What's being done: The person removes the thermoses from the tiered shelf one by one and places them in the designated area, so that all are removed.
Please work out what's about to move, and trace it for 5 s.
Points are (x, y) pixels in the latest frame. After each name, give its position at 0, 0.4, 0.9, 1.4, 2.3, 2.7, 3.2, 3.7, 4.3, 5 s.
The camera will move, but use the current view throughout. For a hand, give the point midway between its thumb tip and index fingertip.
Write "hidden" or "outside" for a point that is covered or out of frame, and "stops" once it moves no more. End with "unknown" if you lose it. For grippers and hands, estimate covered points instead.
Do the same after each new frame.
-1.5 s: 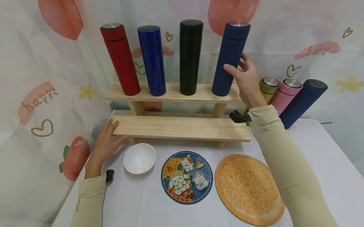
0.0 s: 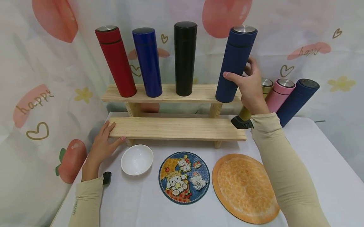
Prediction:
navy thermos with silver top: (235, 64) (246, 68) (260, 71) (267, 79) (272, 97) (269, 104) (267, 107) (264, 111) (263, 113) (261, 113)
right hand: (238, 64) (249, 68) (261, 72) (268, 79) (273, 97) (271, 104) (268, 107) (267, 110) (265, 113) (264, 113)

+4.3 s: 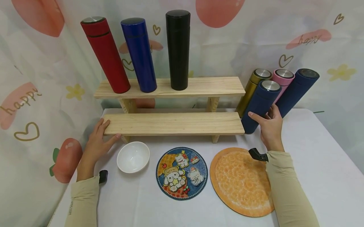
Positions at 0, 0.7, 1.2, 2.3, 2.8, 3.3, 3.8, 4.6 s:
right hand: (264, 106) (262, 106) (262, 106) (289, 93) (286, 93) (267, 95) (254, 96) (218, 84)

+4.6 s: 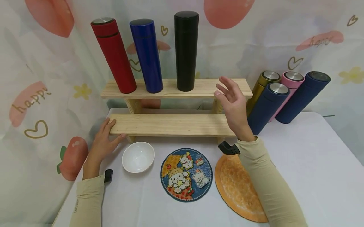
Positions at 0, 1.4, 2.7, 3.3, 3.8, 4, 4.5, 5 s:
black thermos: (186, 51) (186, 51) (189, 54) (199, 61) (215, 68) (222, 72) (234, 85) (245, 94)
right hand: (226, 85) (197, 63) (191, 58) (200, 68) (214, 75) (221, 79) (233, 90) (242, 97)

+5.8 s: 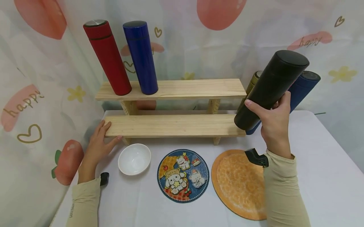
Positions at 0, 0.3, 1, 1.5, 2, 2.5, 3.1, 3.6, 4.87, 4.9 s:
black thermos: (270, 90) (284, 89) (311, 93) (311, 99) (299, 103) (289, 105) (284, 108) (283, 107) (280, 107) (280, 107)
right hand: (265, 93) (278, 91) (301, 94) (302, 99) (295, 104) (288, 106) (284, 109) (282, 109) (316, 92) (318, 92)

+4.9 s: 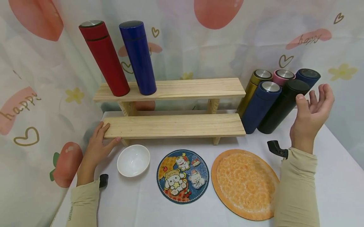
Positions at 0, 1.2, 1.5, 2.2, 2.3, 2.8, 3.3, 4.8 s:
right hand: (318, 90) (265, 88) (247, 91) (205, 93) (201, 92) (178, 83) (165, 72) (144, 55)

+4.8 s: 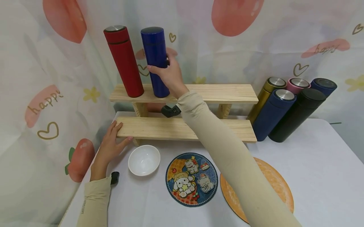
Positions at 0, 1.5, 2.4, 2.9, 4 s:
glossy royal blue thermos: (156, 62) (181, 77) (208, 93) (224, 99) (265, 107)
right hand: (161, 58) (185, 75) (212, 90) (229, 96) (267, 104)

